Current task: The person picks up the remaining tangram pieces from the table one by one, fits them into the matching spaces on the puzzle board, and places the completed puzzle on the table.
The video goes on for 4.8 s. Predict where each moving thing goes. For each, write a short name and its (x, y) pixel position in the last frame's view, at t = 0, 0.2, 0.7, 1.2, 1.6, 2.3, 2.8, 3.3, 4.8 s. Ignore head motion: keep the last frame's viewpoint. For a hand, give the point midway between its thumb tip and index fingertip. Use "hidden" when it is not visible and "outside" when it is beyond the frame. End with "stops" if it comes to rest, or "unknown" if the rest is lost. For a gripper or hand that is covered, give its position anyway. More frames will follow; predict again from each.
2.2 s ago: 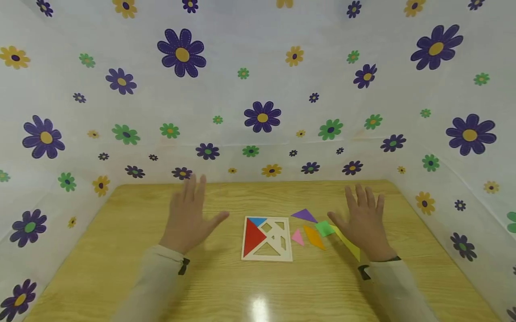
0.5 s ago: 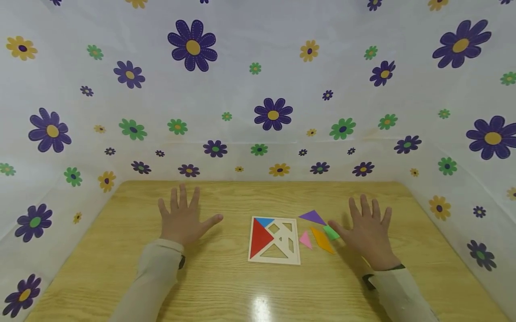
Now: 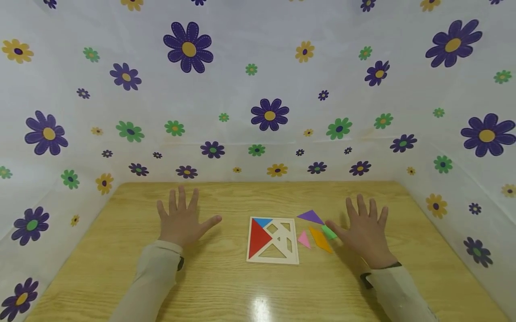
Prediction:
left hand: (210, 203) (211, 203) (211, 202) (212, 203) (213, 203) (232, 212) (255, 243) stops

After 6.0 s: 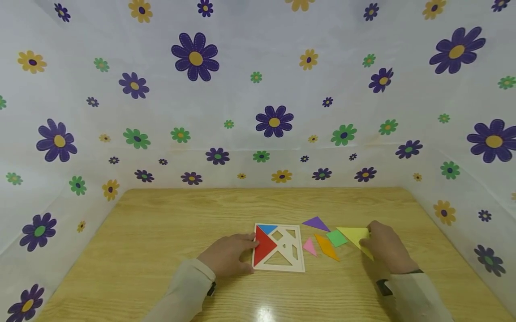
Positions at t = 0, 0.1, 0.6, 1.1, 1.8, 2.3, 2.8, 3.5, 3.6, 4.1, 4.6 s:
large yellow triangle piece: (358, 237) (357, 237) (357, 234) (342, 226) (301, 221) (293, 228) (289, 234) (282, 247) (282, 249) (278, 256) (277, 261)
right hand: (364, 235) (364, 234) (362, 237) (350, 230) (309, 223) (299, 227) (294, 229) (289, 240) (288, 242) (285, 246) (285, 250)

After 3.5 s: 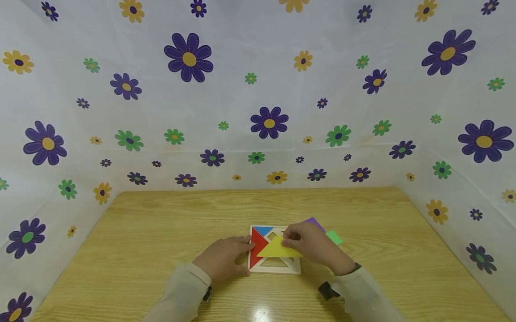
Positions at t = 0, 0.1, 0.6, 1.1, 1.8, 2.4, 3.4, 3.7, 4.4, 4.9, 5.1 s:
large yellow triangle piece: (278, 249) (278, 250) (274, 257) (273, 262) stops
right hand: (284, 242) (284, 243) (281, 248) (281, 251) (280, 253) (282, 258) (314, 229) (319, 232) (317, 243) stops

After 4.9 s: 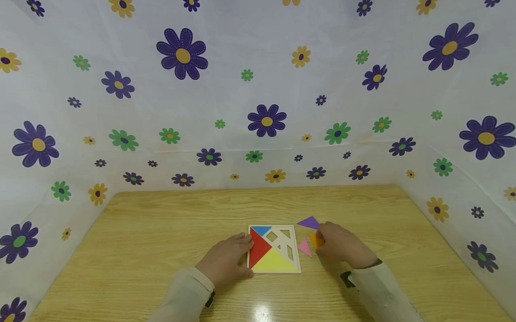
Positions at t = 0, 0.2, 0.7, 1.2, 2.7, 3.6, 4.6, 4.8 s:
orange parallelogram piece: (318, 242) (318, 242) (318, 245) (318, 248) (303, 233) (291, 248) (290, 253) (290, 253)
right hand: (317, 243) (317, 243) (316, 244) (317, 240) (304, 225) (293, 238) (292, 244) (292, 244)

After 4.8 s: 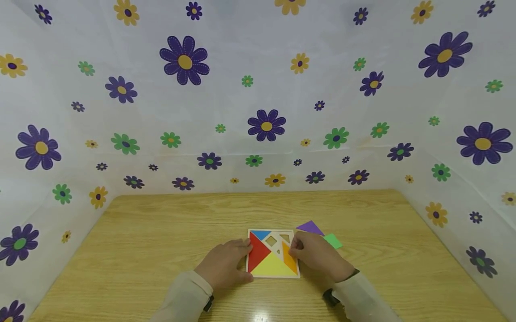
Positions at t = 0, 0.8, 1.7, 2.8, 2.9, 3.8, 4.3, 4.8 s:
right hand: (291, 248) (291, 251) (322, 232) (328, 236) (328, 238) (330, 241) (329, 239) (326, 234)

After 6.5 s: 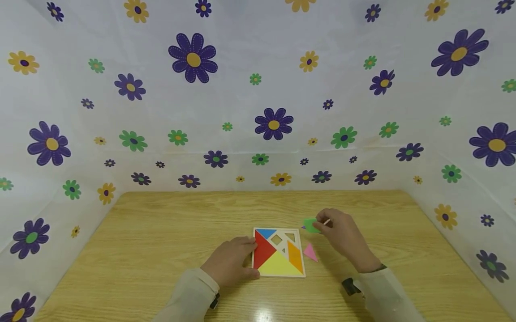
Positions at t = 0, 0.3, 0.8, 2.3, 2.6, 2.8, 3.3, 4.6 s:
green square piece: (312, 225) (304, 230) (291, 239) (275, 240) stops
right hand: (314, 224) (307, 226) (293, 235) (278, 237) (283, 231) (296, 227) (319, 222) (310, 246)

